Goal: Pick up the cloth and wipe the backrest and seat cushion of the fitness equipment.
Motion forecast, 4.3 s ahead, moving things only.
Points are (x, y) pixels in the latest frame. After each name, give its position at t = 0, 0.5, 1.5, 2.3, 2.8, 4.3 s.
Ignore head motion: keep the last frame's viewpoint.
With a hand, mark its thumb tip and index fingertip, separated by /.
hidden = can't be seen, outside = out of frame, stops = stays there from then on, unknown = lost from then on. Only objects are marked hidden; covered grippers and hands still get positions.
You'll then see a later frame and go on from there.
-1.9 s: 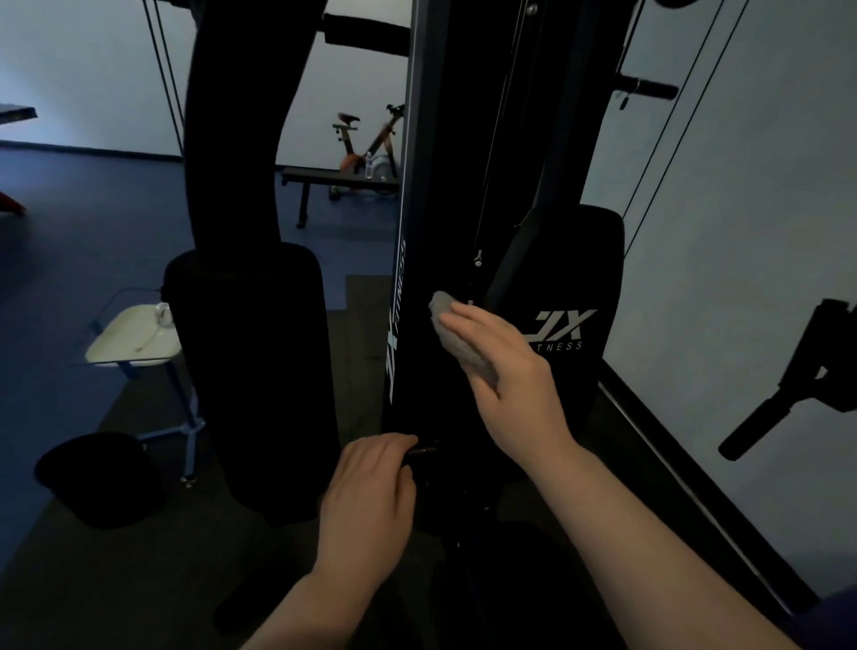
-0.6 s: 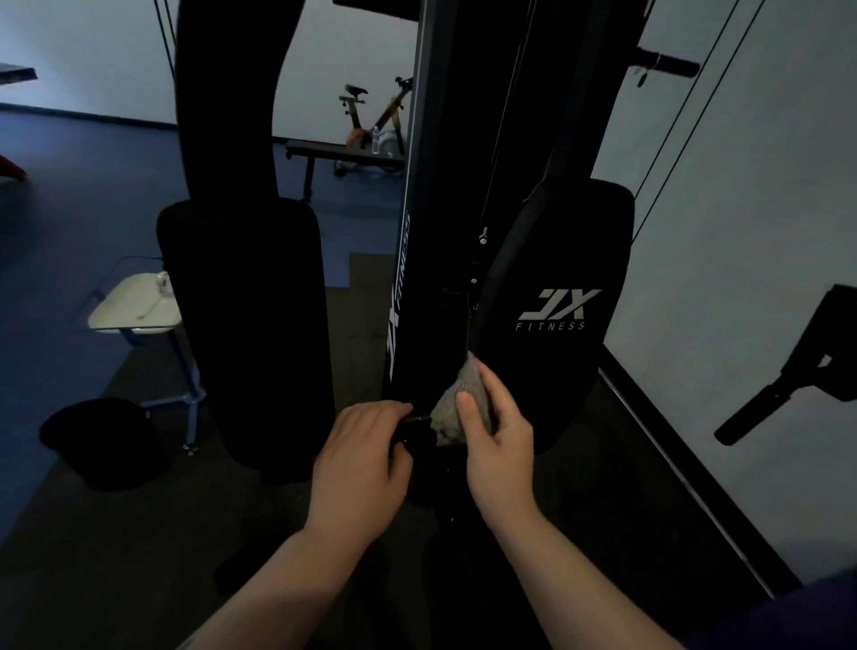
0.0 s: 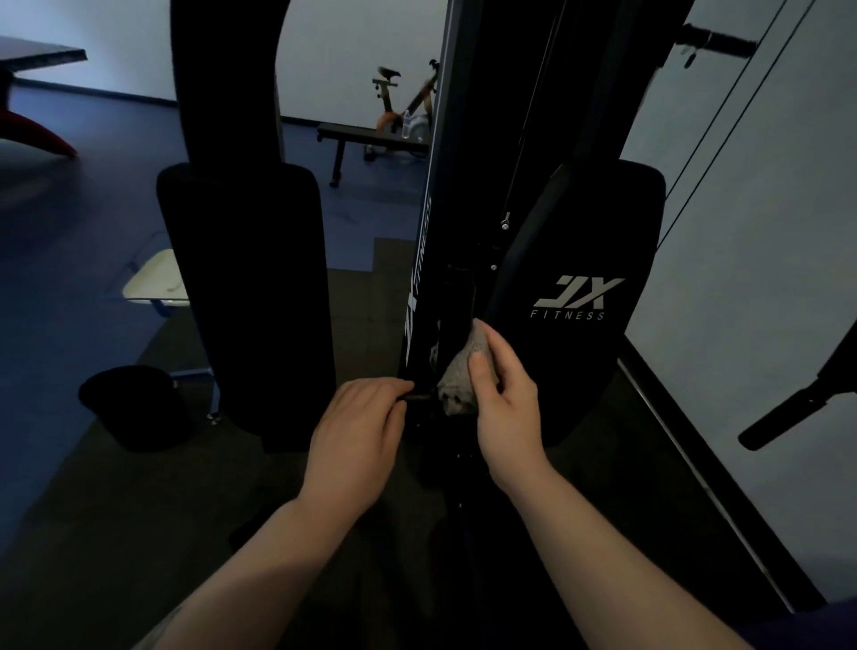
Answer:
grey cloth: (463, 374) (458, 434) (441, 450) (433, 459) (483, 370) (453, 326)
left hand: (399, 410)/(408, 388) (397, 414)/(408, 385) (397, 426)/(405, 376) (396, 418)/(409, 380) (398, 408)/(413, 381) (388, 428)/(402, 387)
right hand: (473, 352)/(475, 317) (463, 421)/(463, 387) (471, 428)/(449, 411) (435, 447)/(460, 419) (472, 376)/(497, 344) (425, 388)/(431, 376)

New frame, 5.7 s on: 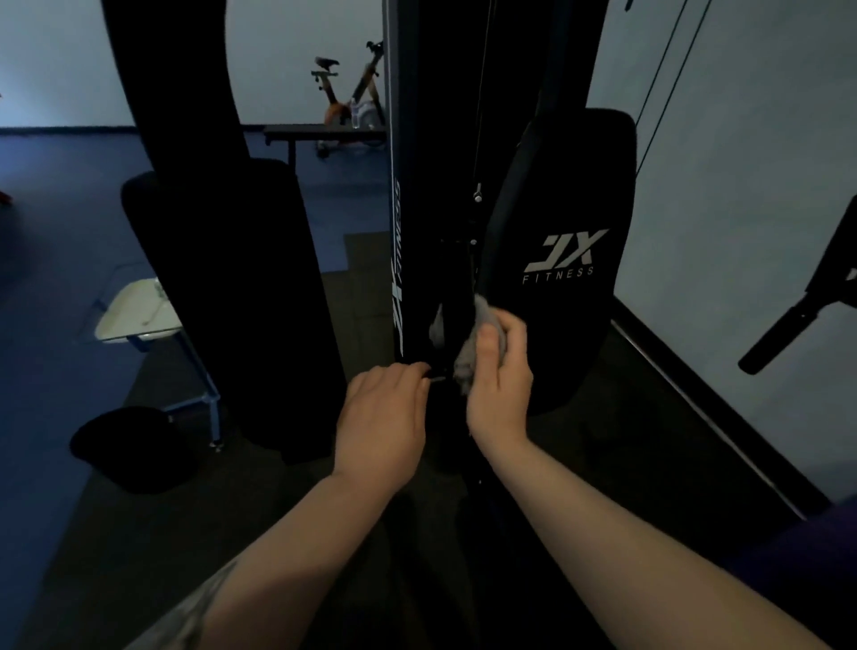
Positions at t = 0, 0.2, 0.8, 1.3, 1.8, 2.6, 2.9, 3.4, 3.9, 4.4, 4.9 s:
grey cloth: (475, 343) (472, 334) (468, 408) (465, 435) (451, 434) (475, 410) (486, 411) (474, 419) (464, 417) (461, 397) (465, 410)
left hand: (419, 381)/(421, 374) (421, 388)/(422, 369) (421, 402)/(422, 364) (424, 406)/(427, 361) (424, 409)/(427, 362) (423, 406)/(425, 364) (424, 400)/(426, 363) (426, 394)/(431, 369) (427, 386)/(432, 363) (430, 397)/(434, 361) (430, 408)/(429, 362)
right hand: (486, 328)/(477, 314) (483, 303)/(468, 281) (481, 380)/(465, 365) (481, 397)/(463, 387) (473, 421)/(467, 406) (493, 370)/(462, 364) (467, 366)/(445, 383) (462, 378)/(438, 389) (473, 399)/(470, 369) (476, 398)/(487, 363) (457, 421)/(483, 392)

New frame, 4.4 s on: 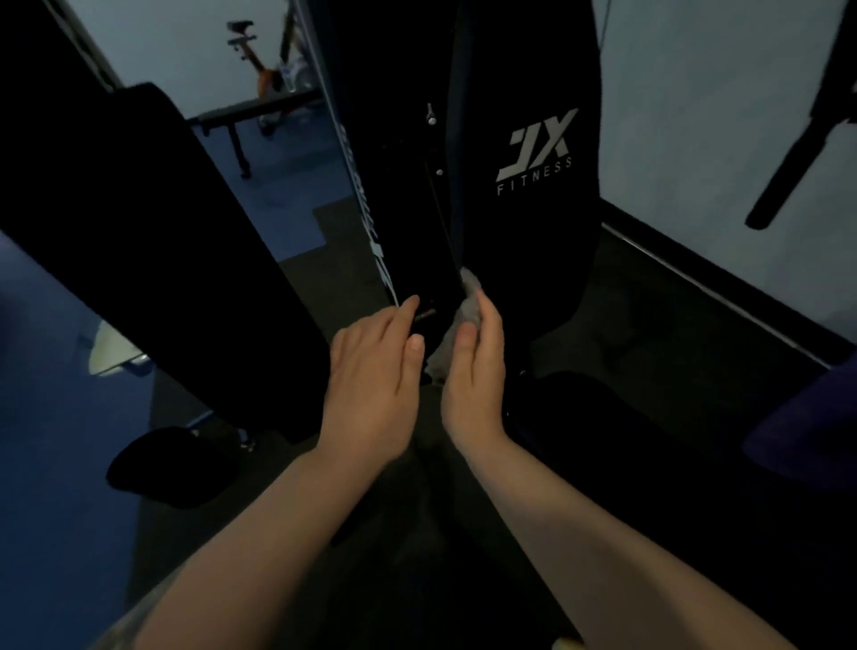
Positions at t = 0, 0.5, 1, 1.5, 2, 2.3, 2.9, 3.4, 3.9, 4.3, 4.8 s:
grey cloth: (455, 326) (463, 339) (459, 390) (458, 368) (459, 331) (458, 317) (472, 384) (464, 308) (444, 230) (472, 395) (461, 385)
right hand: (471, 322)/(474, 283) (458, 352)/(478, 315) (474, 368)/(474, 338) (472, 350)/(470, 320) (479, 301)/(459, 296) (474, 282)/(451, 270) (481, 343)/(456, 353) (473, 261)/(439, 266) (438, 192)/(424, 172) (475, 350)/(456, 344) (483, 342)/(460, 333)

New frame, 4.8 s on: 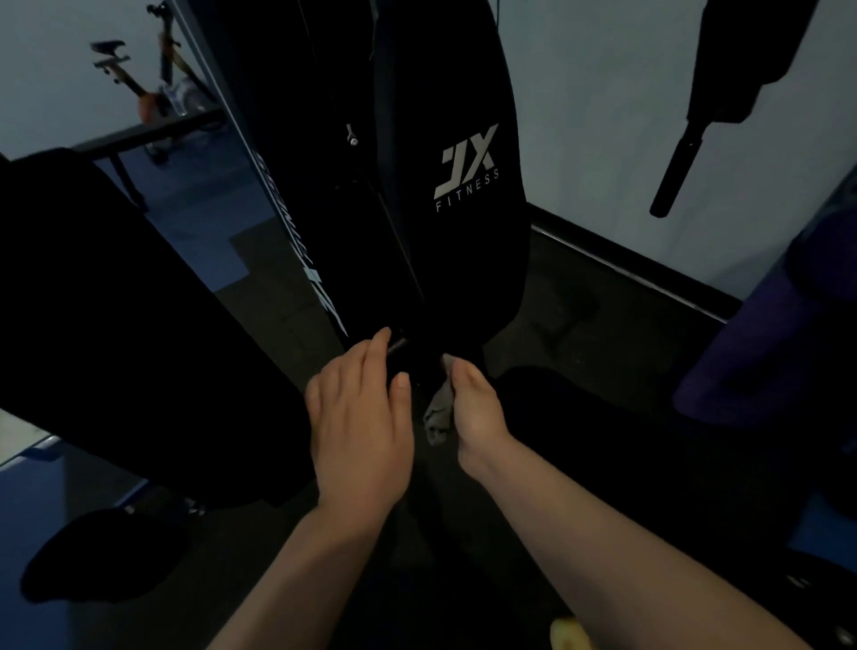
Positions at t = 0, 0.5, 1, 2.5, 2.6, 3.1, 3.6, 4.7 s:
grey cloth: (439, 406) (443, 416) (567, 409) (607, 480) (613, 483) (616, 486) (604, 481) (630, 413)
left hand: (395, 373)/(379, 333) (404, 378)/(381, 331) (514, 455)/(505, 395) (555, 476)/(548, 452) (559, 476)/(553, 451) (568, 474)/(563, 449) (575, 470)/(566, 442) (552, 456)/(540, 434)
right hand: (453, 361)/(429, 355) (455, 379)/(440, 372) (591, 380)/(579, 369) (614, 507)/(597, 483) (605, 510)/(597, 483) (605, 522)/(599, 483) (612, 512)/(596, 488) (640, 437)/(626, 416)

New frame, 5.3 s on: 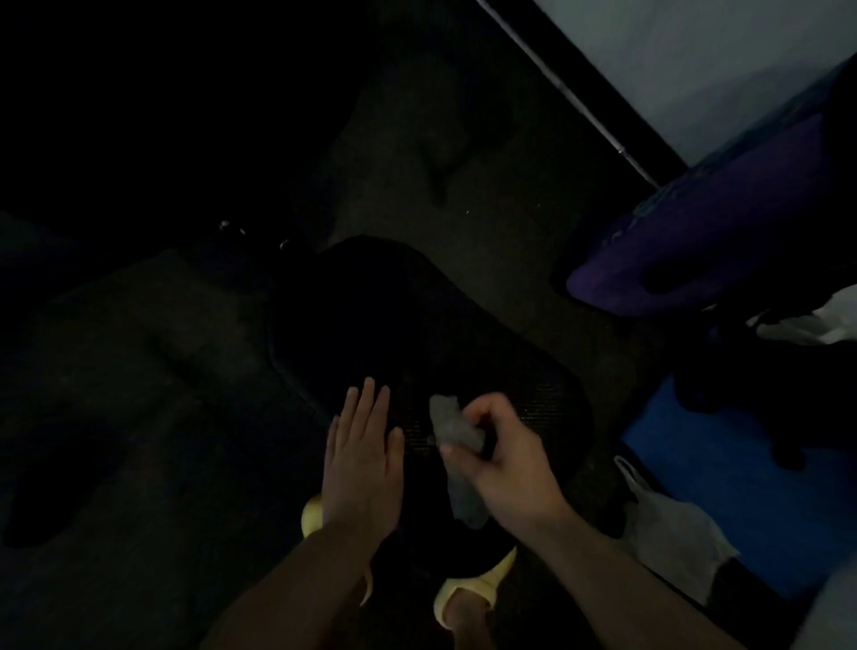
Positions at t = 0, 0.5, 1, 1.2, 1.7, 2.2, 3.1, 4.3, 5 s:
grey cloth: (458, 449) (490, 453) (513, 415) (507, 424) (469, 406) (433, 421) (408, 407) (424, 312) (317, 328)
left hand: (394, 421)/(381, 377) (403, 455)/(386, 412) (410, 461)/(389, 416) (407, 461)/(390, 417) (397, 445)/(379, 400) (382, 431)/(367, 387) (366, 449)/(346, 403) (365, 421)/(332, 389) (405, 474)/(386, 436)
right hand: (445, 443)/(457, 425) (508, 415)/(526, 424) (508, 430)/(523, 388) (487, 450)/(495, 407) (468, 445)/(463, 415) (432, 444)/(431, 433) (412, 427)/(404, 404) (416, 320)/(421, 316) (332, 327)/(319, 318)

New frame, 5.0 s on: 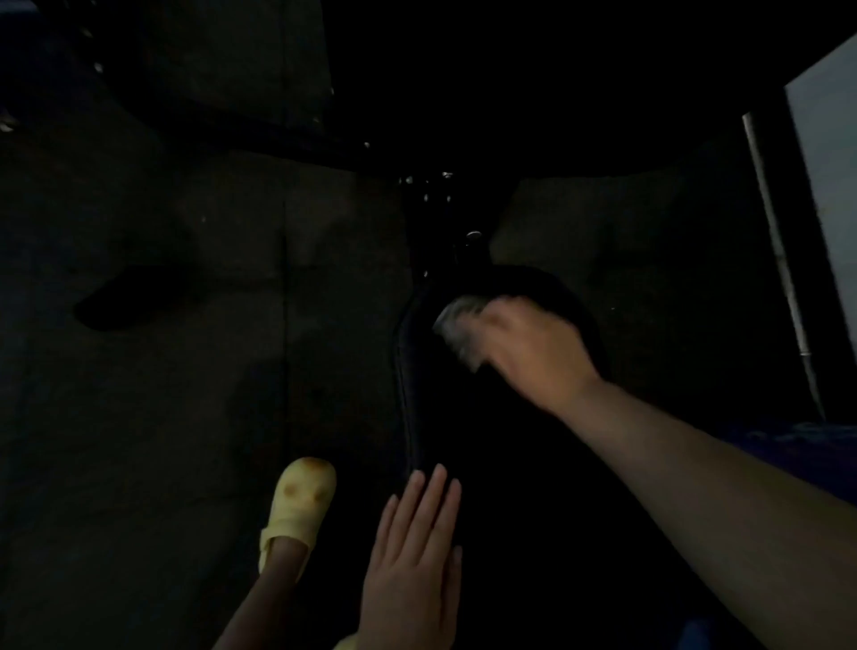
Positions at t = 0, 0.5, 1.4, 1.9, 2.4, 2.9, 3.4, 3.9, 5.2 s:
grey cloth: (462, 328) (487, 289) (408, 292) (519, 293) (607, 380) (616, 389) (674, 544) (673, 614) (497, 255)
left hand: (455, 536)/(457, 479) (457, 535)/(458, 468) (443, 392)/(423, 341) (469, 411)/(477, 358) (507, 412)/(504, 361) (510, 413)/(508, 360) (545, 482)/(572, 441) (546, 479)/(573, 441) (472, 352)/(450, 299)
right hand: (479, 338)/(469, 320) (492, 296)/(491, 290) (412, 299)/(409, 291) (526, 317)/(525, 296) (602, 393)/(613, 373) (615, 394)/(602, 386) (674, 550)/(661, 542) (671, 616)/(695, 608) (500, 242)/(501, 261)

